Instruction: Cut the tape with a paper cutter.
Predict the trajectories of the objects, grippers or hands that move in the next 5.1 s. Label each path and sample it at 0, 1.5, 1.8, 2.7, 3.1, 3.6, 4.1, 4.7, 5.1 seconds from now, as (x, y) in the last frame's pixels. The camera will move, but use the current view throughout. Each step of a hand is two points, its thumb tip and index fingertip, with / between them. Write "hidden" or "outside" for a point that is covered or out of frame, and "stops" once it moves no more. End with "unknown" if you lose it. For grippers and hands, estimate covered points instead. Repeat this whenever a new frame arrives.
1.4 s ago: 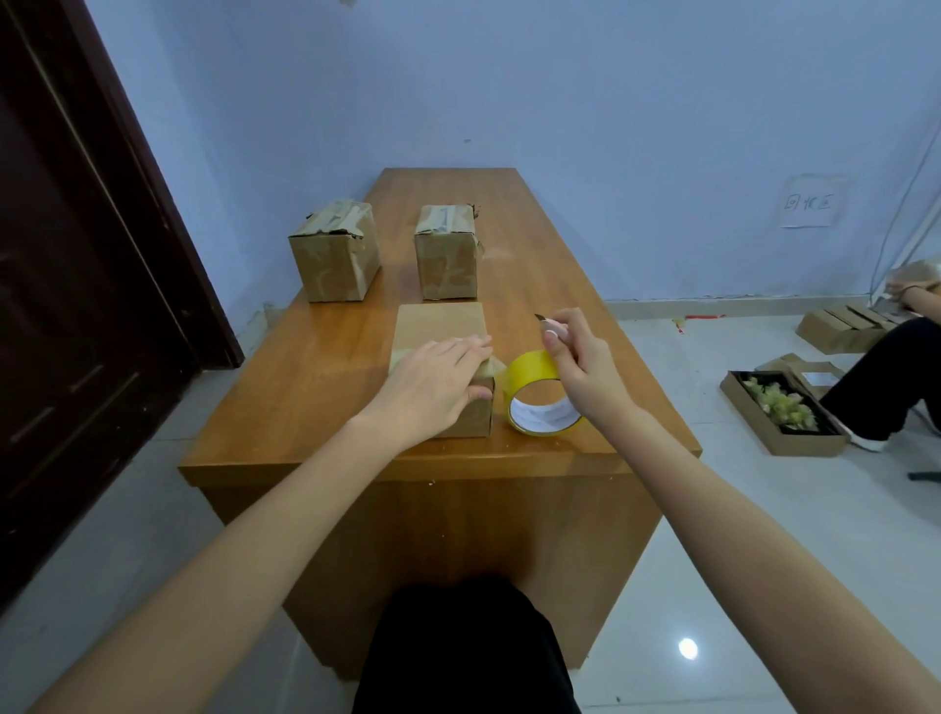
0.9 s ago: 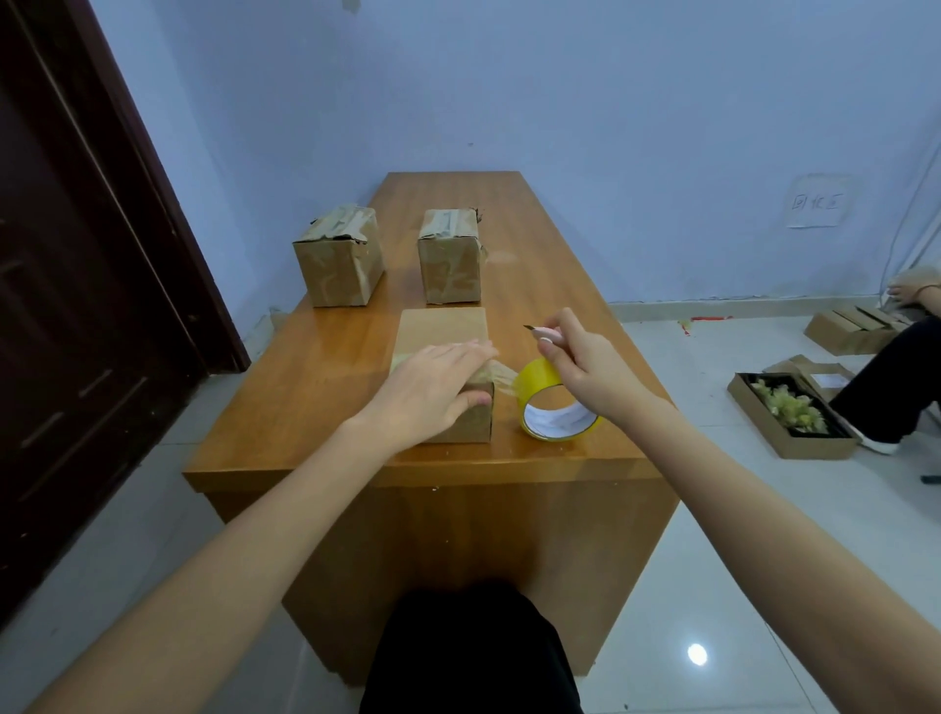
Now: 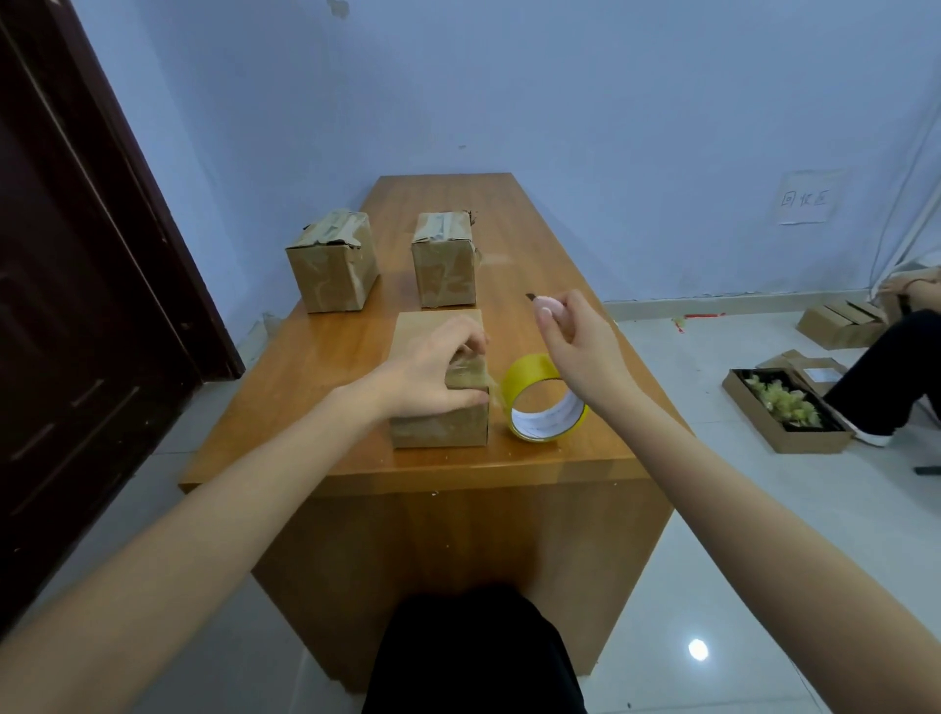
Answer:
yellow tape roll: (543, 397) (543, 397) (543, 397) (543, 397) (543, 397) (543, 397) (543, 397) (537, 417) (537, 422)
small round pink paper cutter: (550, 308) (501, 371) (509, 386) (572, 339) (588, 345) (593, 394) (588, 403) stops
left hand: (489, 398)/(487, 356) (479, 397)/(473, 369) (479, 395)/(470, 369) (472, 390)/(469, 365) (473, 390)/(468, 365) (473, 389)/(470, 364) (473, 390)/(468, 366) (468, 396)/(466, 373) (469, 398)/(466, 373)
right hand: (540, 306)/(550, 323) (519, 361)/(516, 369) (515, 377)/(522, 378) (573, 322)/(563, 321) (584, 347)/(583, 329) (590, 388)/(595, 384) (518, 310)/(526, 339) (494, 369)/(515, 384) (503, 371)/(500, 378)

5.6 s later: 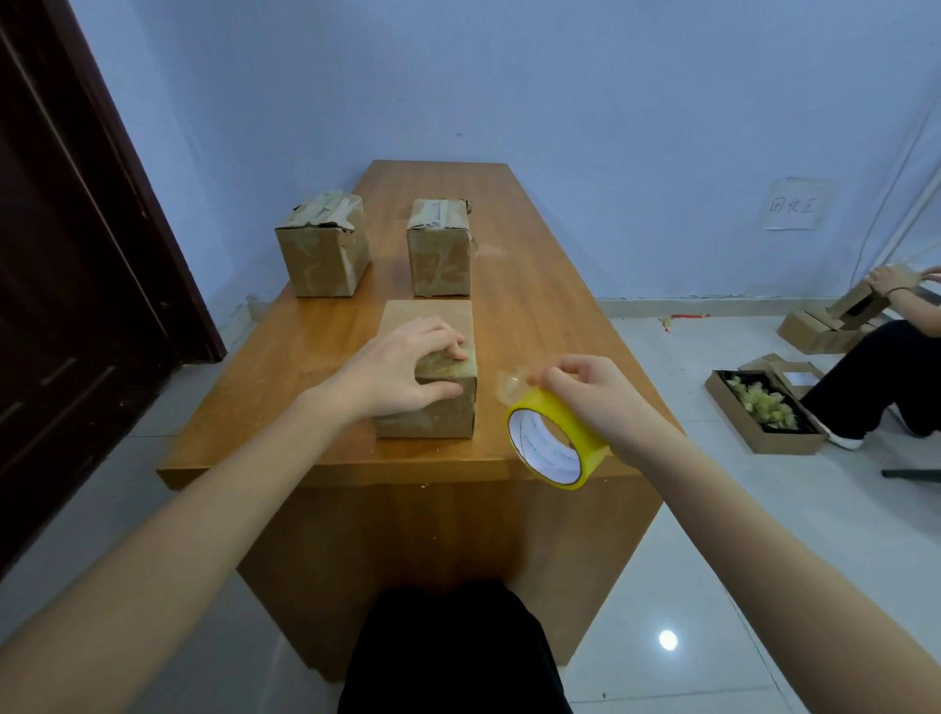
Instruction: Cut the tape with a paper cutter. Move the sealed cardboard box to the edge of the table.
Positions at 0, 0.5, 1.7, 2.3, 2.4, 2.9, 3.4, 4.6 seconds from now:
yellow tape roll: (557, 439) (629, 374) (618, 384) stops
left hand: (464, 387)/(462, 363) (464, 386)/(465, 361) (384, 350)/(373, 329) (407, 368)/(387, 332) (408, 389)/(384, 351) (435, 364)/(402, 308) (422, 352)/(403, 321) (387, 341)/(368, 326)
right hand: (538, 372)/(525, 389) (615, 339)/(622, 333) (435, 354)/(441, 321) (418, 386)/(417, 346) (422, 391)/(425, 349) (473, 342)/(461, 369) (461, 349)/(477, 348) (455, 346)/(469, 343)

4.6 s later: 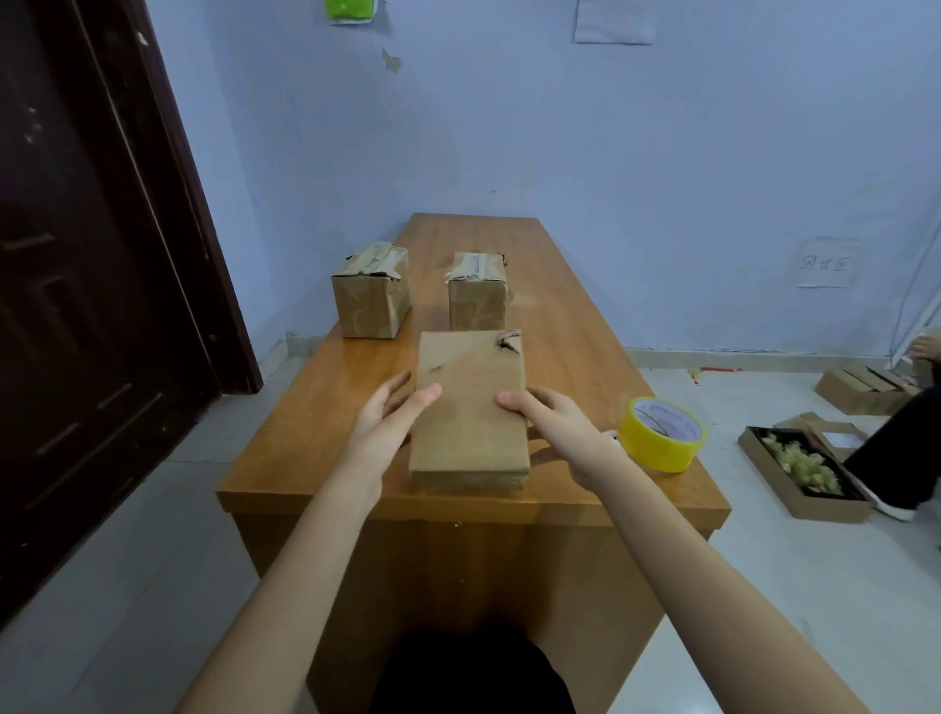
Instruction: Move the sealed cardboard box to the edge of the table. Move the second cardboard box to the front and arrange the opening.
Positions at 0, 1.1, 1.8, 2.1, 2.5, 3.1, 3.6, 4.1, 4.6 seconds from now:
brown cardboard box: (470, 408) (469, 385) (516, 418) stops
left hand: (437, 383)/(416, 368) (446, 346)/(438, 349) (475, 377)/(476, 351) (466, 429)/(473, 393) (472, 429)/(477, 395) (472, 435)/(477, 408) (470, 431)/(478, 409) (470, 426)/(474, 415) (479, 444)/(478, 407)
right hand: (496, 390)/(506, 388) (507, 339)/(518, 331) (549, 359)/(558, 363) (506, 433)/(492, 413) (495, 433)/(483, 414) (498, 434)/(484, 404) (501, 434)/(488, 404) (502, 433)/(476, 410) (534, 413)/(538, 368)

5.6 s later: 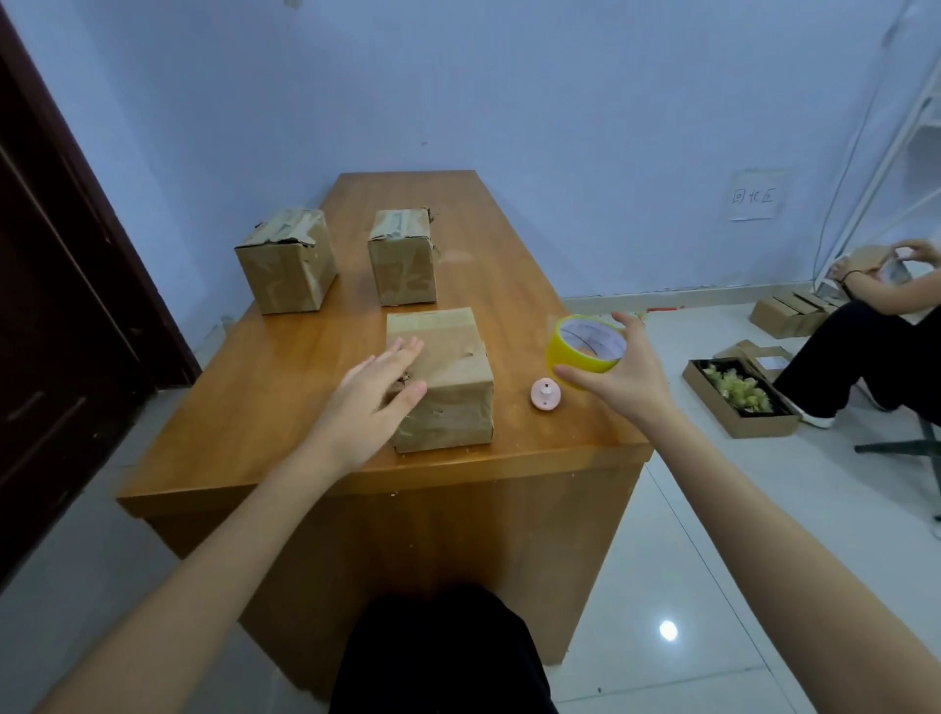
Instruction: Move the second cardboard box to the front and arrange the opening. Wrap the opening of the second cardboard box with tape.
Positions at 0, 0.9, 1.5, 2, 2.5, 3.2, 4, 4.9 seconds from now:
yellow tape roll: (587, 349) (465, 312) (454, 330) (457, 323) (414, 294) (425, 309) (440, 296) (456, 317)
left hand: (419, 374)/(419, 333) (405, 292)/(403, 320) (352, 324)/(357, 357) (337, 334)/(359, 357) (339, 304)/(393, 341) (361, 316)/(382, 328) (377, 257)/(390, 276) (361, 322)/(372, 353)
right hand: (554, 369)/(608, 311) (449, 315)/(474, 284) (416, 316)/(487, 294) (409, 315)/(480, 292) (404, 272)/(411, 286) (396, 278)/(448, 313) (451, 313)/(464, 302) (454, 316)/(445, 276)

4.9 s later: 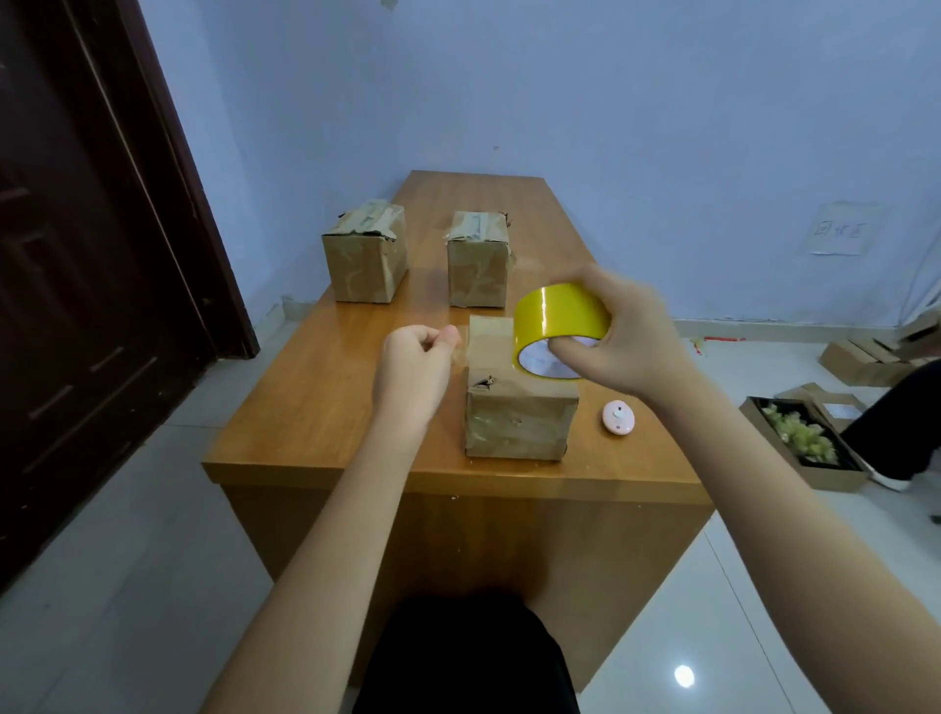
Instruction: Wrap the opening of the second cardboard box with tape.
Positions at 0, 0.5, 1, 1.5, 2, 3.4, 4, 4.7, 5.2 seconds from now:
brown cardboard box: (519, 392) (519, 392) (519, 392) (519, 392) (522, 400) (518, 398) (479, 394) (480, 389) (486, 387)
yellow tape roll: (560, 331) (535, 351) (534, 351) (530, 352) (532, 352) (541, 345) (525, 347) (556, 350) (585, 382)
left hand: (449, 323)/(456, 355) (439, 345)/(437, 388) (442, 349)/(441, 392) (454, 363)/(459, 398) (497, 374)/(460, 340) (505, 409)/(486, 384) (452, 409)/(450, 367) (460, 410)/(455, 370) (463, 411)/(457, 372)
right hand: (554, 329)/(546, 287) (495, 316)/(493, 305) (493, 321)/(489, 310) (481, 324)/(483, 316) (484, 326)/(480, 319) (551, 360)/(547, 366) (543, 364)/(531, 355) (589, 350)/(584, 350) (617, 381)/(619, 378)

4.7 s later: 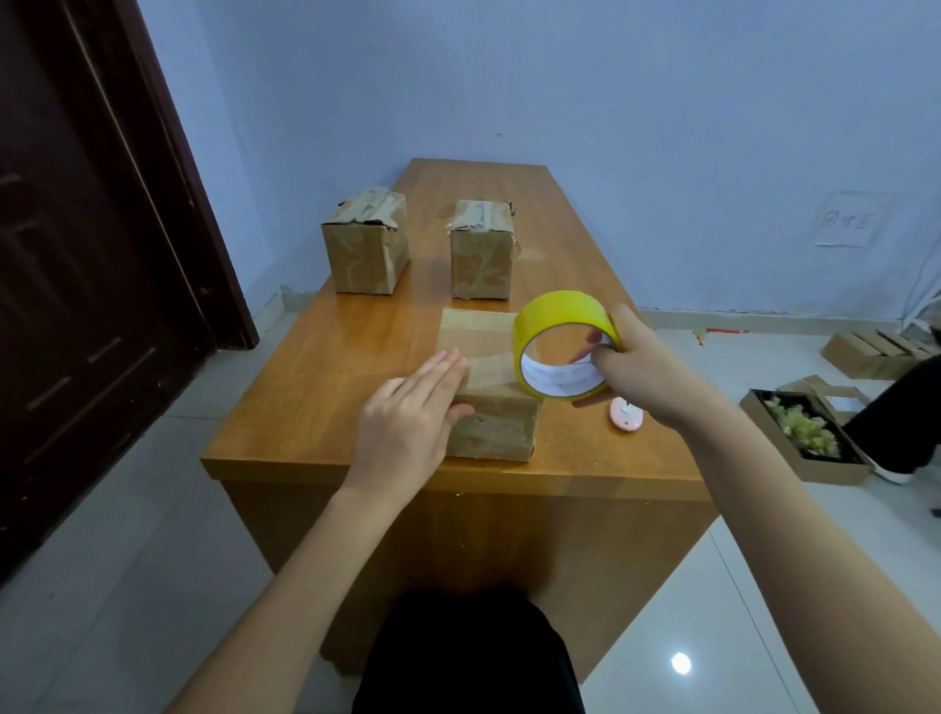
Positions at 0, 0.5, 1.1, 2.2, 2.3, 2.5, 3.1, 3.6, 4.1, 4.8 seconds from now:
brown cardboard box: (487, 384) (492, 383) (482, 376) (475, 372) (475, 370) (490, 364) (504, 373) (498, 391) (503, 383) (500, 382)
yellow tape roll: (565, 345) (595, 377) (587, 378) (579, 381) (578, 365) (593, 343) (569, 339) (516, 326) (584, 333) (599, 354)
left hand: (466, 406)/(461, 365) (469, 407)/(463, 367) (530, 414)/(529, 351) (514, 404)/(513, 353) (511, 405)/(503, 355) (526, 392)/(514, 344) (502, 382)/(470, 307) (478, 401)/(450, 371) (501, 395)/(476, 342) (505, 417)/(500, 370)
right hand: (600, 344)/(595, 344) (628, 376)/(629, 374) (616, 376)/(619, 374) (592, 389)/(599, 372) (582, 380)/(604, 361) (554, 366)/(555, 366) (583, 348)/(584, 348) (546, 320)/(548, 324) (604, 353)/(601, 343) (625, 365)/(607, 347)

